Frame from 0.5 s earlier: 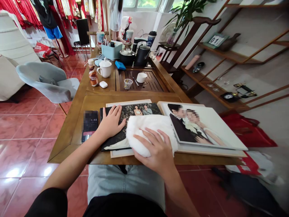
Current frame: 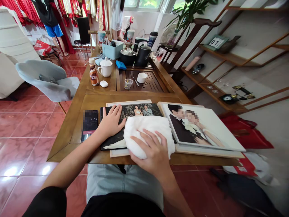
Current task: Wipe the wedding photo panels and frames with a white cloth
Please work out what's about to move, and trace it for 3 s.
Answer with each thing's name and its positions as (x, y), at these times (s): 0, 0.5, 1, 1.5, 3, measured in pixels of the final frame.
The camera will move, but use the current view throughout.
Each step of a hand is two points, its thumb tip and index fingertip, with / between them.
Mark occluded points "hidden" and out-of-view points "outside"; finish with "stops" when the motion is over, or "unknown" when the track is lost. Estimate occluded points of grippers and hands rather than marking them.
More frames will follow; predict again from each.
white fluffy cloth: (149, 135) (165, 134) (155, 135) (146, 137) (153, 135)
right hand: (131, 148)/(131, 138) (147, 141)/(148, 134) (138, 146)/(138, 137) (129, 150)/(128, 140) (135, 145)/(135, 136)

